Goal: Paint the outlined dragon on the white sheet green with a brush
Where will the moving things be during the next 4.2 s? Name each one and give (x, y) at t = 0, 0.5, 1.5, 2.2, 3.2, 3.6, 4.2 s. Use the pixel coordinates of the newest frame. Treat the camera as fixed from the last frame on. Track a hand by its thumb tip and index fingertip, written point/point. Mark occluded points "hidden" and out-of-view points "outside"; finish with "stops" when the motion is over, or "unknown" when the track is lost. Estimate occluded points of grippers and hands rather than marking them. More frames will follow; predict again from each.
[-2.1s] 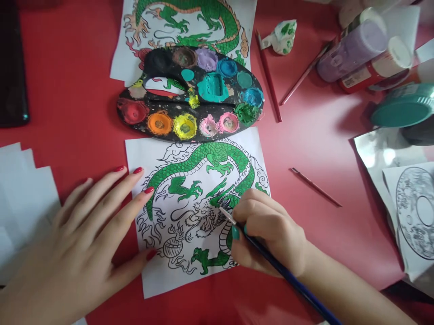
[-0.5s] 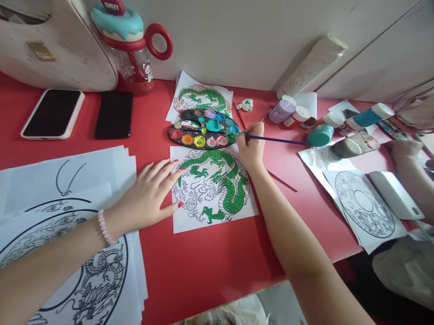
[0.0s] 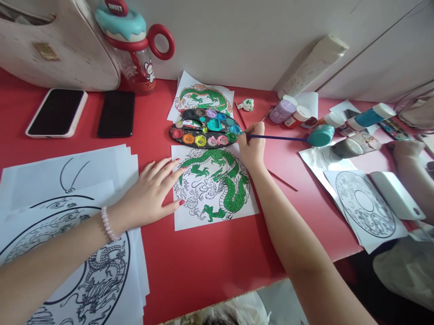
long blue paintbrush: (273, 137) (274, 134) (288, 202) (283, 203) (272, 203) stops
right hand: (243, 136)/(248, 134) (244, 136)/(248, 134) (237, 187)/(245, 183) (225, 188)/(230, 183) stops

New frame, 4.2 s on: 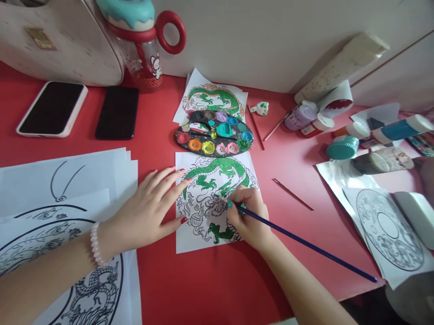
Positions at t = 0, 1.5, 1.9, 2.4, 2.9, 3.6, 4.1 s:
long blue paintbrush: (292, 236) (302, 242) (298, 245) (296, 242) (295, 244) (293, 243) (293, 241)

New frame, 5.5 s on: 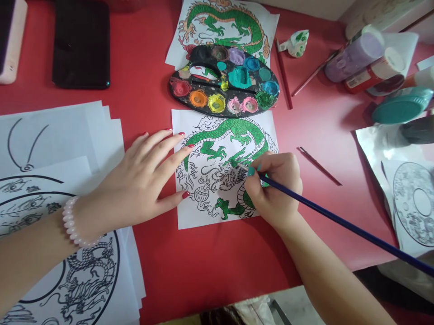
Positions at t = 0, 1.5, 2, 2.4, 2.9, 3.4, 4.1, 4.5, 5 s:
long blue paintbrush: (339, 221) (339, 223) (335, 219) (335, 223) (333, 224) (336, 225) (330, 227) (328, 226) (326, 226)
right hand: (251, 174)/(263, 176) (252, 178)/(262, 177) (249, 178)/(260, 179) (249, 178)/(259, 179) (248, 178)/(259, 182) (248, 178)/(259, 180) (246, 180)/(255, 181) stops

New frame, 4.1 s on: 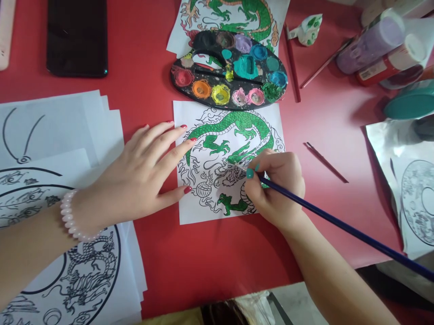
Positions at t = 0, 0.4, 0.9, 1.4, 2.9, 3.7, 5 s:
long blue paintbrush: (340, 225) (339, 224) (336, 225) (339, 220) (339, 218) (349, 237) (342, 224)
left hand: (189, 186)/(196, 141) (189, 187)/(197, 141) (189, 185)/(195, 141) (189, 186)/(198, 142) (190, 187)/(199, 142) (178, 159)/(174, 102) (200, 131)/(189, 62)
right hand: (251, 176)/(260, 177) (249, 177)/(260, 177) (249, 178)/(260, 178) (252, 178)/(261, 176) (256, 180)/(267, 177) (260, 179)/(267, 177) (263, 178)/(271, 176)

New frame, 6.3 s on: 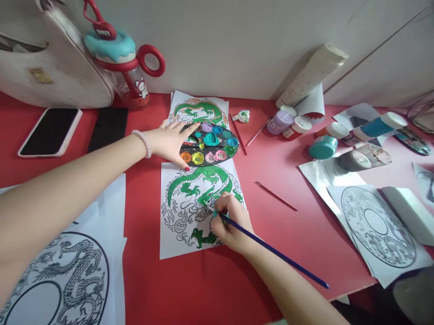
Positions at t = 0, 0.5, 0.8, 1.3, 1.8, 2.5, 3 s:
long blue paintbrush: (263, 243) (261, 242) (265, 238) (239, 240) (235, 243) (246, 247) (245, 250)
finished green and orange dragon picture: (199, 115) (199, 115) (199, 115) (199, 115) (198, 108) (183, 113) (184, 113)
left hand: (188, 169)/(198, 122) (186, 169)/(191, 120) (175, 157)/(174, 120) (171, 119)/(165, 112) (171, 117)/(171, 118) (163, 137)/(155, 114) (175, 167)/(169, 127)
right hand: (222, 215)/(223, 215) (221, 216)/(223, 216) (220, 212)/(223, 215) (222, 208)/(211, 208) (220, 211)/(209, 212) stops

